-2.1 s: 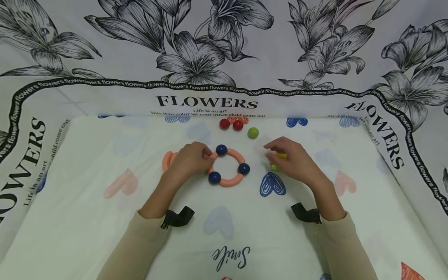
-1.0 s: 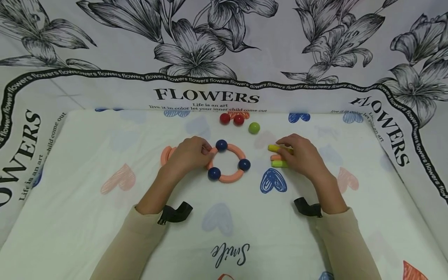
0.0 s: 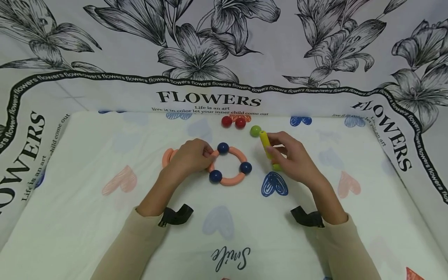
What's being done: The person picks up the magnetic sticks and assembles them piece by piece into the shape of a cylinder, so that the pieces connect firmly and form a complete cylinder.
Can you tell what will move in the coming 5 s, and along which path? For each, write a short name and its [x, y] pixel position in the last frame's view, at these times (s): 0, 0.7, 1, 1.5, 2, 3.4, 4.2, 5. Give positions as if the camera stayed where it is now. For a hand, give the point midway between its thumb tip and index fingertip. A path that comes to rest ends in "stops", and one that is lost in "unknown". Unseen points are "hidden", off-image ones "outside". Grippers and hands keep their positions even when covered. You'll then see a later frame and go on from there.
yellow straight magnetic stick: [267, 144] [229, 161] [228, 161] [217, 166] stops
lime green straight magnetic stick: [278, 167] [278, 167] [278, 167] [278, 167] [278, 167] [289, 169] stops
left hand: [209, 157] [210, 157] [210, 157] [209, 157] [210, 156] [214, 179] stops
right hand: [261, 143] [223, 162] [222, 161] [212, 168] [210, 170] [272, 167] stops

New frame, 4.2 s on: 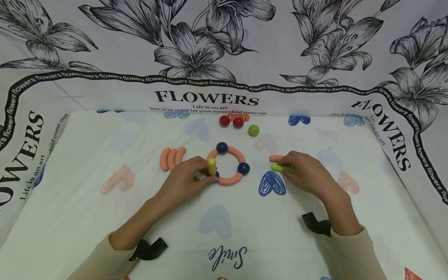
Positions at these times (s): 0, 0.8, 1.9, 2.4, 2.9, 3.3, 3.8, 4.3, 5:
lime green straight magnetic stick: [285, 168] [283, 169] [231, 139] [226, 132] [224, 136] stops
right hand: [276, 168] [272, 168] [226, 137] [221, 130] [220, 134] [219, 136] [218, 137] [247, 148] [270, 156]

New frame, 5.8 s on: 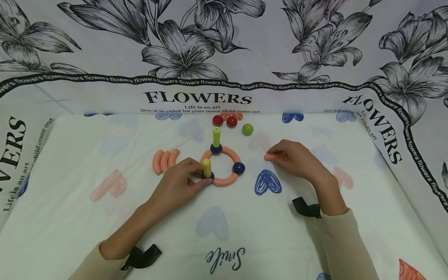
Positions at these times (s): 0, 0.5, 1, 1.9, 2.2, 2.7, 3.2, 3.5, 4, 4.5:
pink straight magnetic stick: [277, 157] [276, 157] [265, 154] [243, 159] stops
right hand: [264, 158] [263, 158] [256, 154] [240, 160] [238, 159] [236, 162] [245, 149] [239, 127] [238, 131] [240, 131]

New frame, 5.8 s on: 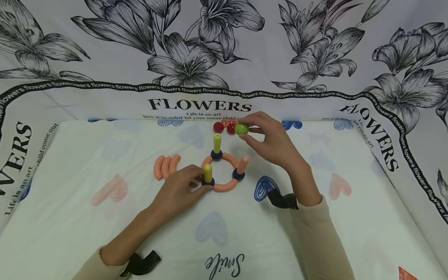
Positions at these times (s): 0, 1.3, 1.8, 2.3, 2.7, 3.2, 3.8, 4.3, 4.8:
green magnetic ball: [242, 129] [209, 160] stops
right hand: [235, 130] [203, 167] [202, 169] [201, 169] [205, 162] [226, 143] [231, 137] [235, 125] [227, 125]

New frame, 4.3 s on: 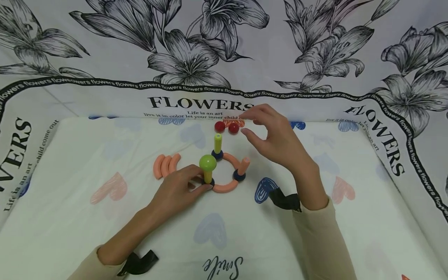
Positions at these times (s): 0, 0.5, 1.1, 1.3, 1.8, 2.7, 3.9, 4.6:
red magnetic ball: [233, 128] [234, 128] [234, 129] [233, 129] [235, 132] [237, 127] [227, 128] [219, 132]
right hand: [236, 126] [228, 125] [226, 129] [226, 130] [227, 132] [230, 128] [219, 130] [212, 135]

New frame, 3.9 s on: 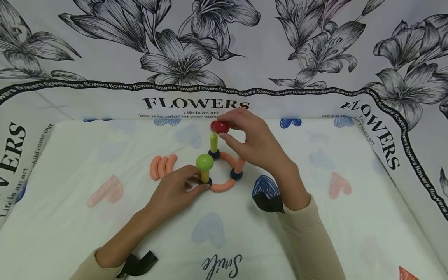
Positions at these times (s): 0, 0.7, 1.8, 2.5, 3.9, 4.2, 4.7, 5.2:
red magnetic ball: [222, 127] [214, 131] stops
left hand: [202, 185] [202, 185] [202, 185] [202, 185] [197, 183] [187, 174] [175, 159] [173, 166]
right hand: [214, 129] [207, 135] [220, 127] [241, 150] [233, 177] stops

